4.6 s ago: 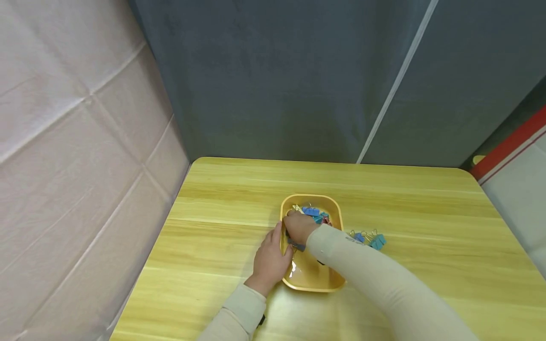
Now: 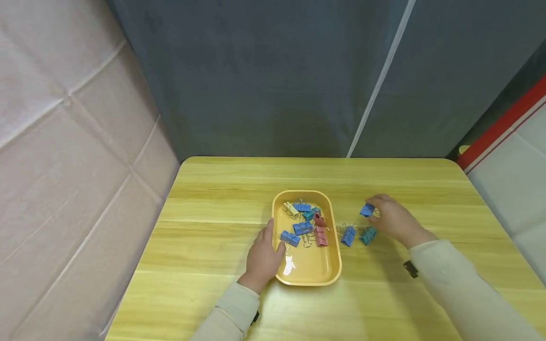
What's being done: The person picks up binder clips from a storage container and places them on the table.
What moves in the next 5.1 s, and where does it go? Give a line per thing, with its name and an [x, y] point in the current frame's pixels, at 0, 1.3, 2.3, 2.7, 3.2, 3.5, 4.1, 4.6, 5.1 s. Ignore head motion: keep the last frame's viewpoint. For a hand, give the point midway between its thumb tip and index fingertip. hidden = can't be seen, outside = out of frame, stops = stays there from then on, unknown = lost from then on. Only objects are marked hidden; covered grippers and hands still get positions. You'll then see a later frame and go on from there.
blue binder clip: [367, 209] [385, 225] stops
right hand: [369, 211] [388, 227] [389, 232] [388, 232] [387, 233] [388, 232] [388, 231] [388, 229] [387, 225]

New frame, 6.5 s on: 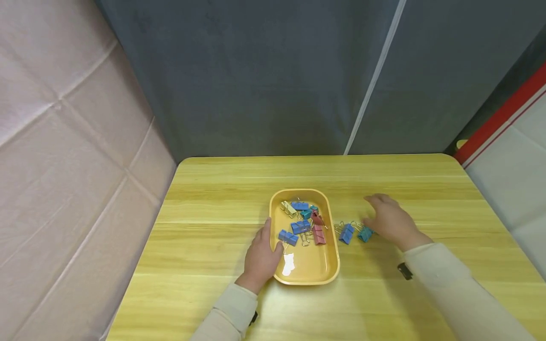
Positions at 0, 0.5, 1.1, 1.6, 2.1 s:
right hand: [365, 210] [354, 207] [330, 214] [310, 222] [302, 226]

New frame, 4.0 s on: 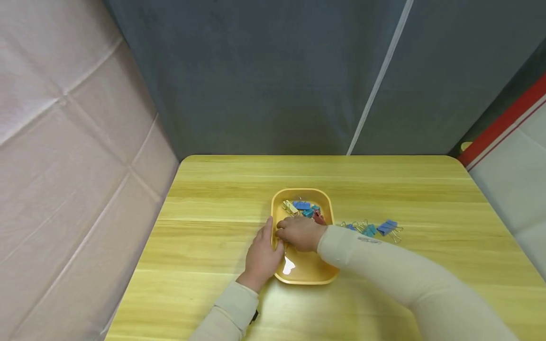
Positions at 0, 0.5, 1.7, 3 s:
right hand: [284, 241] [283, 242] [285, 239] [290, 218]

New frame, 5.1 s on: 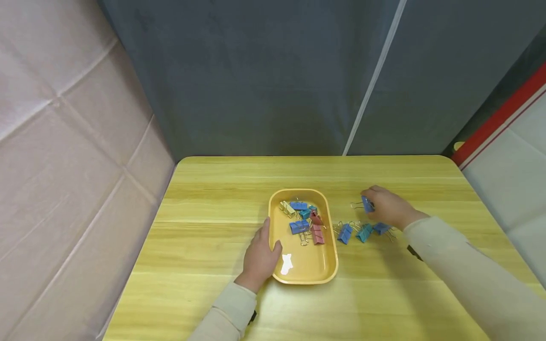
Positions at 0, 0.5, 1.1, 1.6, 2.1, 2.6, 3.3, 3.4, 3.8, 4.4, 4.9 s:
blue binder clip: [368, 204] [378, 204] [393, 207] [402, 212] [407, 219] [408, 224] hidden hidden hidden hidden [410, 228]
right hand: [366, 205] [379, 206] [393, 210] [406, 216] [410, 227] [413, 231] [414, 236] [414, 236] [414, 233] [414, 238] [414, 231]

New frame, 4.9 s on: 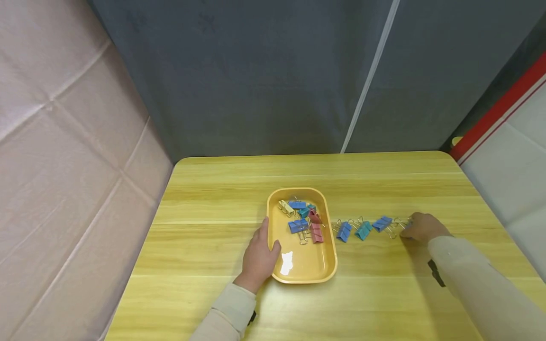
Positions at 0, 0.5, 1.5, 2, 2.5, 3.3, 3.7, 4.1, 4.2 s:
right hand: [413, 228] [411, 224] [403, 202] [393, 195] [379, 192] [354, 194] [340, 197] [327, 199] [322, 200]

